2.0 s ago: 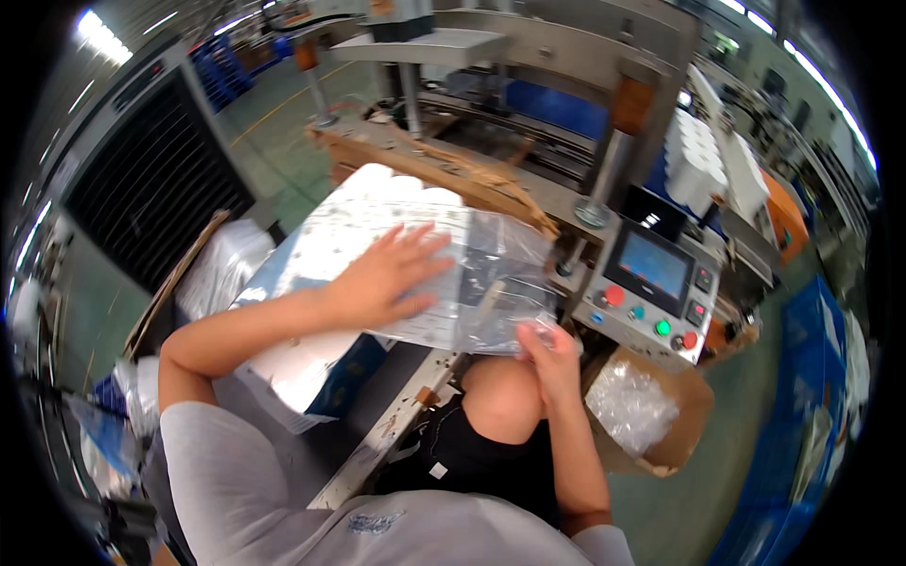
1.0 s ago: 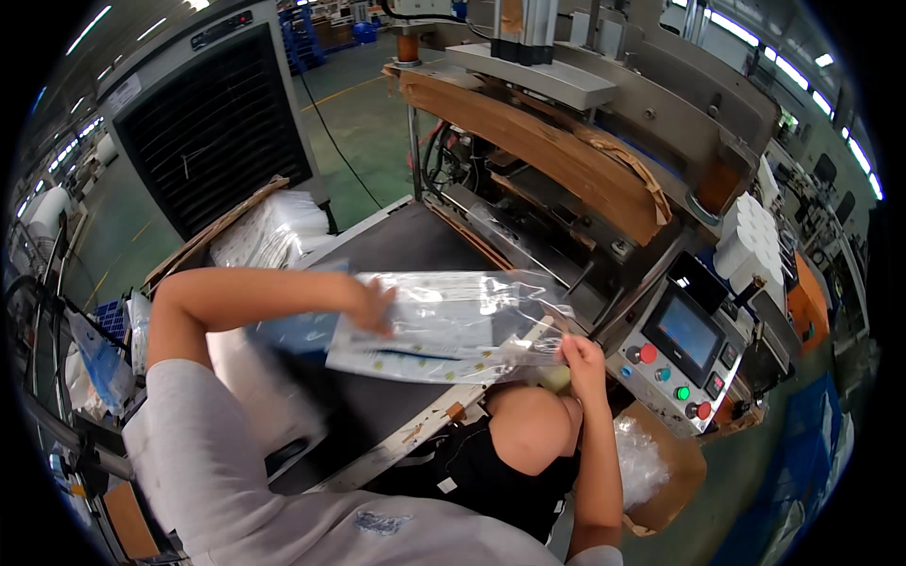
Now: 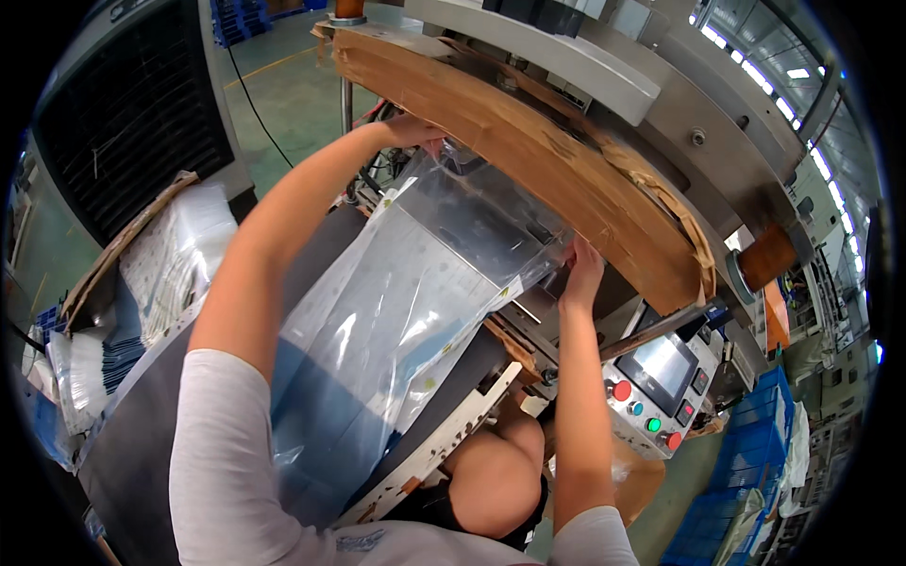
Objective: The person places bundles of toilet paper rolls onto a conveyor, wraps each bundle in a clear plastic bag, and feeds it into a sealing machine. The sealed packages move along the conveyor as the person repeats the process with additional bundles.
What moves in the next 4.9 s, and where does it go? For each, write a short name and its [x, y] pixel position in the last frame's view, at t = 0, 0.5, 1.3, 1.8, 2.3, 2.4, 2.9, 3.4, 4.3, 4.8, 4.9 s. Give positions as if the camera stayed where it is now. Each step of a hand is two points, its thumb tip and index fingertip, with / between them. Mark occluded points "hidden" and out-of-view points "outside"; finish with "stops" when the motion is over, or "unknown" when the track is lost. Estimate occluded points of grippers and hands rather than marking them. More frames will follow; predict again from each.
clear plastic bag with blue print: [389, 318] [390, 321] [382, 299] hidden hidden hidden hidden hidden hidden [374, 267] [372, 266]
bundle of white toilet paper rolls: hidden hidden hidden hidden hidden hidden hidden hidden hidden [474, 208] [462, 221]
left hand: [450, 136]/[436, 147] [469, 131]/[467, 121] [451, 293]/[457, 238] unknown
right hand: [584, 232]/[573, 238] [576, 230]/[584, 223] [492, 295]/[467, 303] [589, 443]/[570, 434] [547, 433]/[541, 421] [512, 426]/[510, 419] stops

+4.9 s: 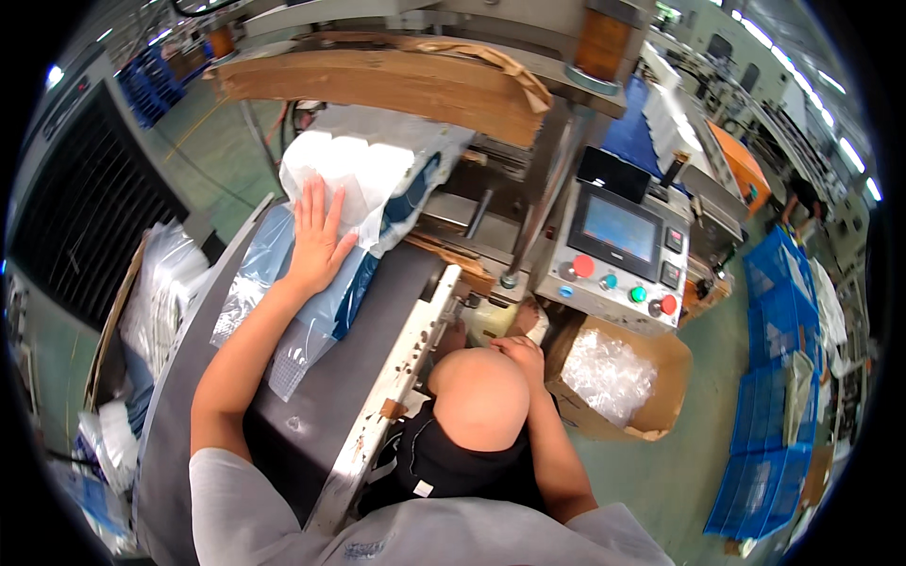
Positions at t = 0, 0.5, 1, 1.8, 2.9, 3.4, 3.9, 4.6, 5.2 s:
clear plastic bag with blue print: [319, 243] [322, 258] [295, 321] [278, 314] [304, 293] [295, 293] stops
clear plastic bag with blue print: hidden hidden hidden hidden hidden hidden [162, 258] [312, 279] [316, 305]
bundle of white toilet paper rolls: [361, 167] [315, 243] [274, 320] [255, 312] [290, 282] stops
left hand: [352, 234]/[342, 190] [322, 235]/[335, 195] [337, 251]/[338, 204] [325, 326]/[316, 264] [350, 265]/[352, 221] [160, 285]/[138, 288] [127, 225]/[129, 212] [402, 344]/[422, 284] [319, 299]/[328, 242]
right hand: [493, 349]/[495, 345] [488, 348]/[490, 342] [486, 349]/[488, 342] [492, 351]/[492, 345] [492, 351]/[491, 340] [491, 351]/[491, 340] [500, 332]/[496, 322] [539, 343]/[533, 343] [533, 332]/[518, 325]

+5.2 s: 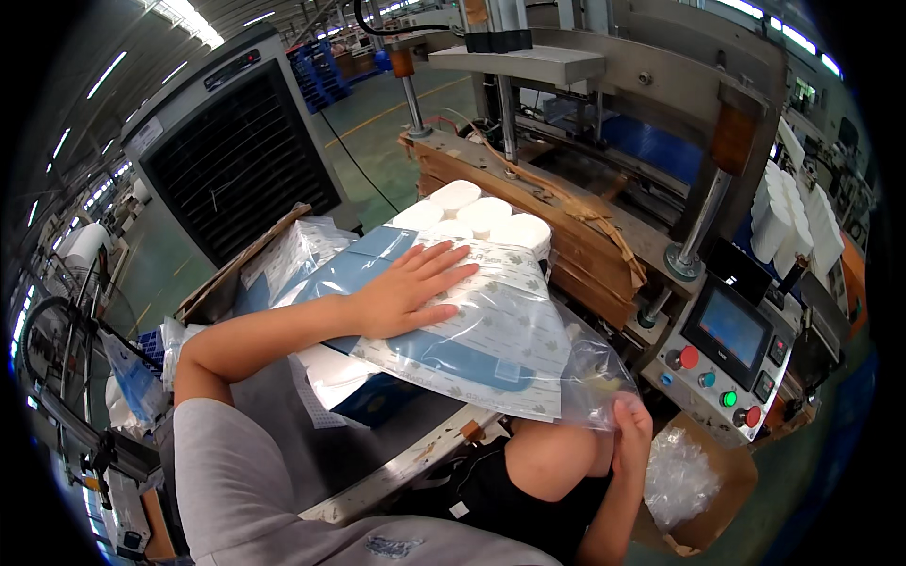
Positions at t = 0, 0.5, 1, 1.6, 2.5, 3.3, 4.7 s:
clear plastic bag with blue print: [368, 382] [383, 337] [298, 401] hidden hidden hidden hidden
clear plastic bag with blue print: [446, 318] [494, 303] [456, 335] [413, 405] [470, 311] [478, 304] [469, 270]
bundle of white toilet paper rolls: [425, 290] [423, 306] [300, 397] hidden hidden hidden hidden
left hand: [452, 313]/[475, 269] [508, 287]/[529, 247] [424, 337]/[423, 292] [462, 326]/[487, 302] [491, 160]/[491, 167] [520, 153]/[519, 152] [499, 283]/[504, 247]
right hand: [624, 405]/[614, 395] [657, 398]/[649, 393] [610, 332]/[598, 341] [516, 341]/[512, 359] [623, 215]/[616, 224] [605, 198]/[614, 196] [591, 308]/[574, 300]

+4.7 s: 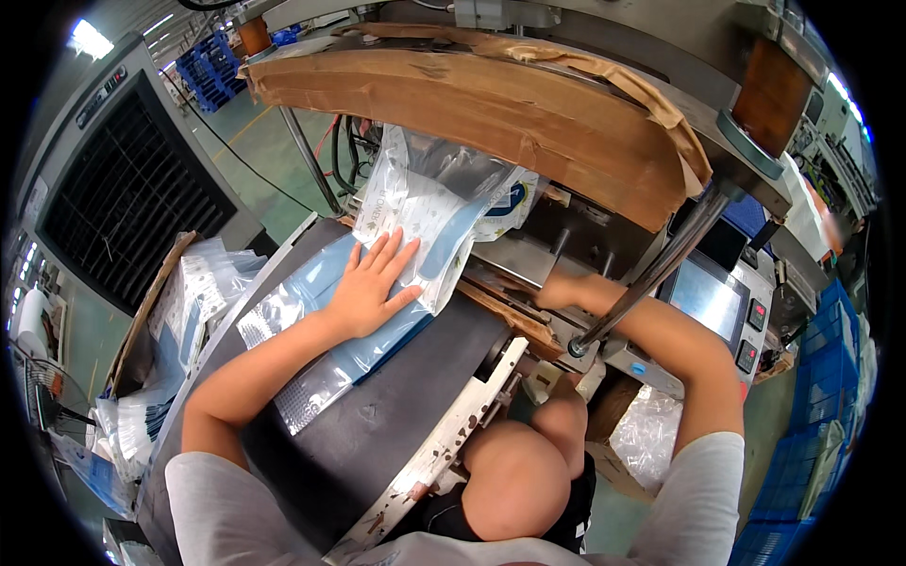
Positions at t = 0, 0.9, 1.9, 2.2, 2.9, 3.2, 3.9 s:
clear plastic bag with blue print: [375, 283] [355, 300] [351, 301] [349, 301] [299, 354] [256, 411] [248, 433]
bundle of white toilet paper rolls: hidden hidden hidden [428, 183] [340, 288] [290, 364] [291, 383]
right hand: [534, 291]/[512, 284] [635, 423]/[642, 419] [556, 396]/[557, 387] [555, 396]/[556, 388] [540, 395]/[544, 386] [539, 393]/[542, 384] [546, 399]/[548, 388]

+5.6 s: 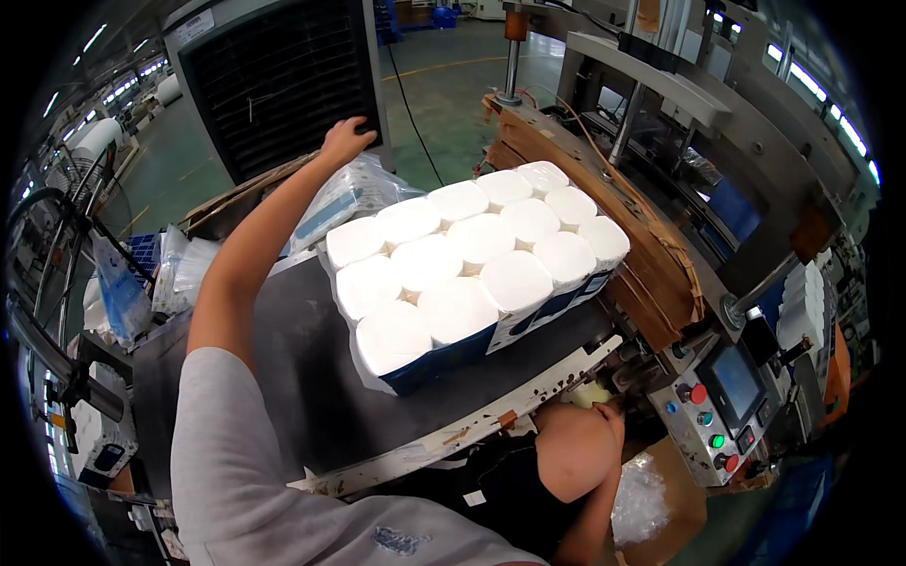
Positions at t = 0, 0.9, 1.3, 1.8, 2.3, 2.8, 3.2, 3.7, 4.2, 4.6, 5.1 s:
clear plastic bag with blue print: [474, 269] [474, 269] [474, 269] [474, 269] [393, 301] [357, 307] hidden hidden hidden hidden hidden
clear plastic bag with blue print: hidden [550, 273] [560, 297] [540, 314] [577, 316] [549, 279] [467, 301] [434, 365] [501, 302] [552, 278] [523, 293]
bundle of white toilet paper rolls: [474, 255] [474, 255] [474, 255] [474, 255] [466, 267] [362, 301] hidden hidden hidden hidden hidden
left hand: [371, 135]/[361, 119] [569, 264]/[557, 260] [566, 281]/[585, 243] [515, 299]/[548, 258] [567, 282]/[596, 253] [517, 138]/[516, 154] [283, 163]/[311, 172] [533, 323]/[519, 300] [556, 158]/[538, 168] [600, 142]/[596, 137] [617, 156]/[615, 151]
right hand: [590, 409]/[591, 404] [651, 406]/[647, 345] [666, 417]/[668, 409] [659, 427]/[656, 418] [675, 452]/[676, 431] [657, 381]/[655, 364] [605, 321]/[602, 298] [557, 324]/[544, 331] [665, 264]/[655, 280] [693, 230]/[689, 228] [673, 230]/[676, 228]

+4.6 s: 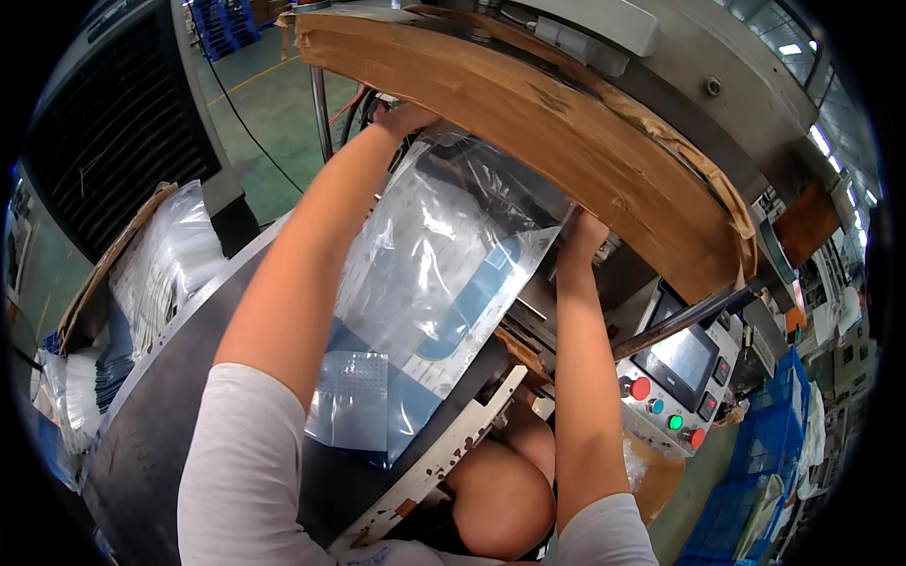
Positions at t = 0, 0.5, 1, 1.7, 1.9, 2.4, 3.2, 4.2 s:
clear plastic bag with blue print: [425, 290] [393, 321] [377, 313] [385, 295] hidden hidden hidden [369, 288]
clear plastic offcut: hidden hidden hidden [618, 459] [589, 458] hidden hidden hidden
left hand: [455, 105]/[449, 99] [477, 119]/[475, 113] [462, 224]/[461, 169] [434, 282]/[438, 233] unknown
right hand: [596, 193]/[590, 190] [568, 199]/[573, 193] [520, 291]/[518, 292] [631, 472]/[625, 463] [596, 447]/[591, 443] [503, 418]/[500, 410] stops

